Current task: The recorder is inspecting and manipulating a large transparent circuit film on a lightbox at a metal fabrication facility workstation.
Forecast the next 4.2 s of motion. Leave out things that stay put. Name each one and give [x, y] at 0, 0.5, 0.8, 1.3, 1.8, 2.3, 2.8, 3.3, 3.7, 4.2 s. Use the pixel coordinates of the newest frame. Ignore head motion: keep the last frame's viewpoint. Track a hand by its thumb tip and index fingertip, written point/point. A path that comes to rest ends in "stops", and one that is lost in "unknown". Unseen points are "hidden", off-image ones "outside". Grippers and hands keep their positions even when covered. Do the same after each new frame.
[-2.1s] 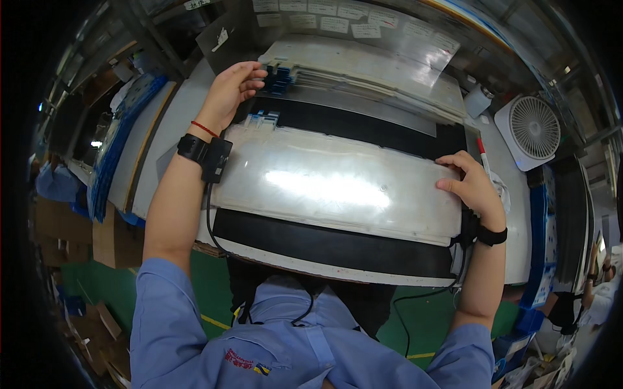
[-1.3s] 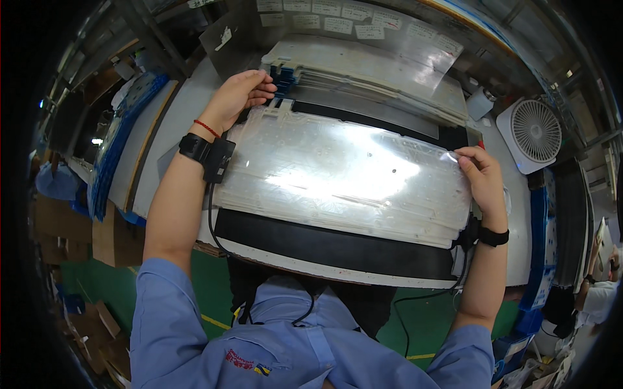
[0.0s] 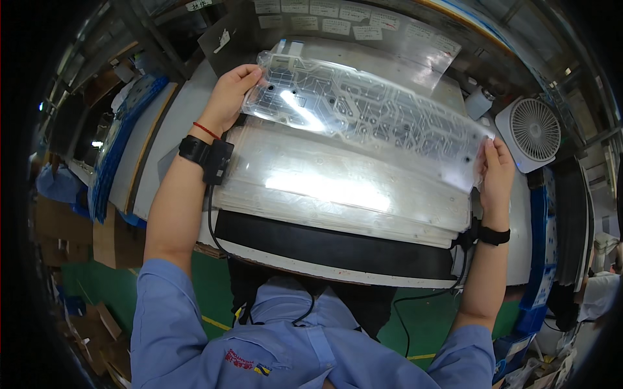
transparent circuit film: [375, 112] [378, 86] [378, 100] [374, 85] [371, 71] [371, 71] [371, 71] hidden hidden hidden
transparent circuit film: [343, 185] [343, 185] [343, 185] [343, 185] [348, 177] [358, 160] [371, 125] [374, 107] [371, 118] [380, 104]
left hand: [259, 70]/[266, 74] [238, 60]/[252, 65] [250, 62]/[261, 61] [246, 65]/[256, 65] [252, 66]/[262, 62] [252, 66]/[265, 73] [265, 73]/[273, 79] [254, 67]/[263, 73] [239, 59]/[252, 60] [261, 72]/[268, 75]
right hand: [488, 142]/[481, 141] [505, 145]/[492, 145] [493, 145]/[499, 129] [493, 143]/[497, 127] [450, 173]/[451, 163] [467, 154]/[464, 152] [481, 144]/[474, 144] [492, 144]/[483, 144] [505, 145]/[496, 141] [488, 146]/[494, 128]

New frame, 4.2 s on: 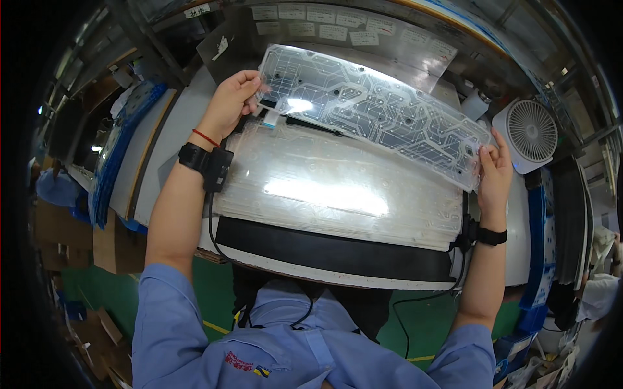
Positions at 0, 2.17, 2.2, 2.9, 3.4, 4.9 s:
transparent circuit film: [343, 183] [367, 112] [367, 112] [374, 107] [369, 96] [365, 78]
transparent circuit film: hidden [340, 185] [340, 185] [340, 185] [340, 185] [353, 159]
left hand: [257, 78]/[264, 81] [255, 75]/[263, 78] [255, 75]/[263, 79] [254, 73]/[263, 67] [246, 74]/[256, 72] [250, 76]/[260, 83]
right hand: [484, 147]/[490, 129] [484, 144]/[475, 146] [485, 144]/[476, 145] [492, 145]/[494, 131] [488, 146]/[490, 131] [464, 155]/[460, 151]

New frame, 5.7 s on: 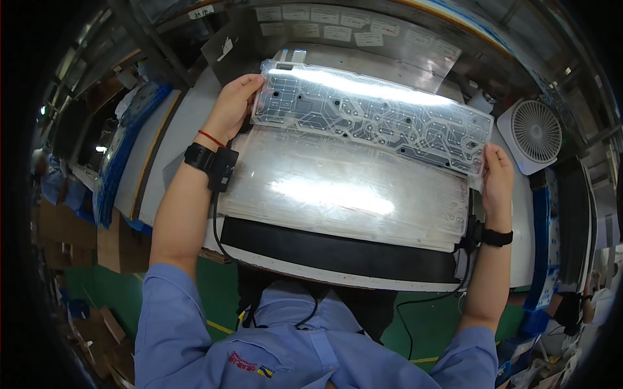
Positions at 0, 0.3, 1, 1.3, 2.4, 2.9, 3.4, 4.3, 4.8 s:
transparent circuit film: [373, 117] [372, 117] [378, 96] [374, 112] [373, 78] [373, 78] [373, 78] hidden hidden
transparent circuit film: [346, 187] [346, 187] [346, 187] [346, 187] [346, 187] [348, 182] [363, 133] [372, 116] [371, 118]
left hand: [260, 78]/[268, 82] [259, 78]/[266, 83] [244, 69]/[254, 75] [247, 72]/[258, 73] [244, 69]/[255, 64] [249, 70]/[261, 68] [262, 76]/[275, 84] [258, 77]/[267, 80] [261, 78]/[269, 81]
right hand: [490, 147]/[481, 146] [490, 146]/[481, 146] [502, 147]/[492, 146] [496, 144]/[494, 135] [482, 147]/[477, 143] [451, 178]/[449, 165] [469, 156]/[466, 152] [489, 146]/[480, 147] [491, 146]/[482, 146]

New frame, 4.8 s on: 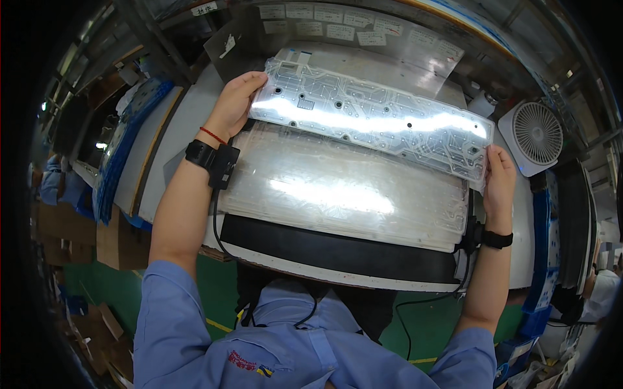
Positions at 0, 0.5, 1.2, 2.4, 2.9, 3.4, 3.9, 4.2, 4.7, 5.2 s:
transparent circuit film: [374, 117] [375, 116] [382, 110] [374, 73] [374, 73] [374, 73] [374, 73] [374, 73] hidden hidden
transparent circuit film: [348, 185] [348, 185] [348, 185] [348, 185] [358, 167] [367, 146] [370, 138] [375, 127] [376, 111] [377, 113]
left hand: [264, 76]/[272, 79] [262, 76]/[270, 79] [255, 72]/[264, 66] [248, 66]/[260, 63] [253, 68]/[264, 62] [254, 70]/[267, 74] [269, 77]/[283, 85] [273, 83]/[281, 86] [263, 76]/[273, 79] [263, 76]/[272, 79]
right hand: [493, 147]/[483, 147] [493, 148]/[484, 148] [502, 146]/[496, 139] [481, 149]/[476, 143] [461, 164]/[460, 163] [478, 152]/[474, 150] [482, 150]/[477, 149] [489, 146]/[482, 145] [493, 147]/[484, 148] [496, 146]/[486, 146]

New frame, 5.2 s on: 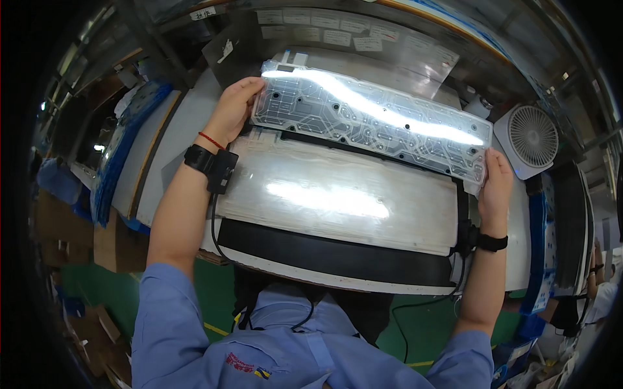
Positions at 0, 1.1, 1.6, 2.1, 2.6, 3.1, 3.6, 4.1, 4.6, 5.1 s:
transparent circuit film: [373, 119] [378, 109] [372, 86] stops
transparent circuit film: [341, 194] [341, 194] [341, 194] [341, 194] [344, 194] [345, 193] [349, 187] [351, 181] [364, 139] [369, 118]
left hand: [260, 81]/[269, 84] [265, 82]/[272, 83] [246, 71]/[256, 67] [249, 73]/[260, 68] [247, 73]/[257, 68] [253, 73]/[268, 69] [251, 76]/[263, 78] [251, 77]/[264, 80] [267, 84]/[277, 86] [253, 79]/[263, 81]
right hand: [491, 150]/[481, 150] [490, 153]/[488, 147] [486, 151]/[481, 143] [453, 167]/[452, 164] [450, 173]/[449, 163] [443, 186]/[442, 177] [454, 172]/[450, 166] [456, 170]/[457, 168] [471, 157]/[468, 157] [487, 150]/[478, 151]

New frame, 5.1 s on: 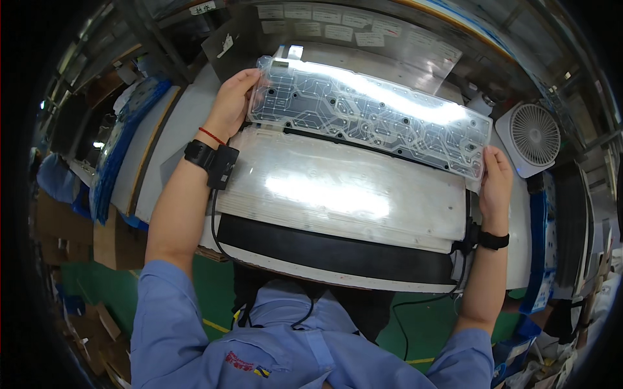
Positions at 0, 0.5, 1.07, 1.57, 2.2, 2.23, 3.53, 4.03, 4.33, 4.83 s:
transparent circuit film: [372, 114] [356, 152] [378, 106] [369, 84] [373, 76] stops
transparent circuit film: [344, 190] [344, 190] [344, 190] [344, 190] [346, 189] [346, 189] [375, 109] [377, 111] [381, 99] [370, 120]
left hand: [254, 73]/[265, 76] [239, 63]/[256, 70] [260, 71]/[273, 81] [251, 67]/[265, 69] [249, 70]/[262, 69] [249, 70]/[262, 70] [260, 73]/[270, 76] [259, 75]/[268, 77] [253, 72]/[261, 76] [256, 75]/[265, 61]
right hand: [490, 148]/[480, 149] [472, 156]/[470, 146] [486, 153]/[483, 146] [495, 149]/[487, 140] [453, 173]/[451, 164] [454, 174]/[451, 165] [488, 149]/[478, 150] [493, 148]/[483, 149] [501, 149]/[488, 152] [487, 150]/[484, 141]

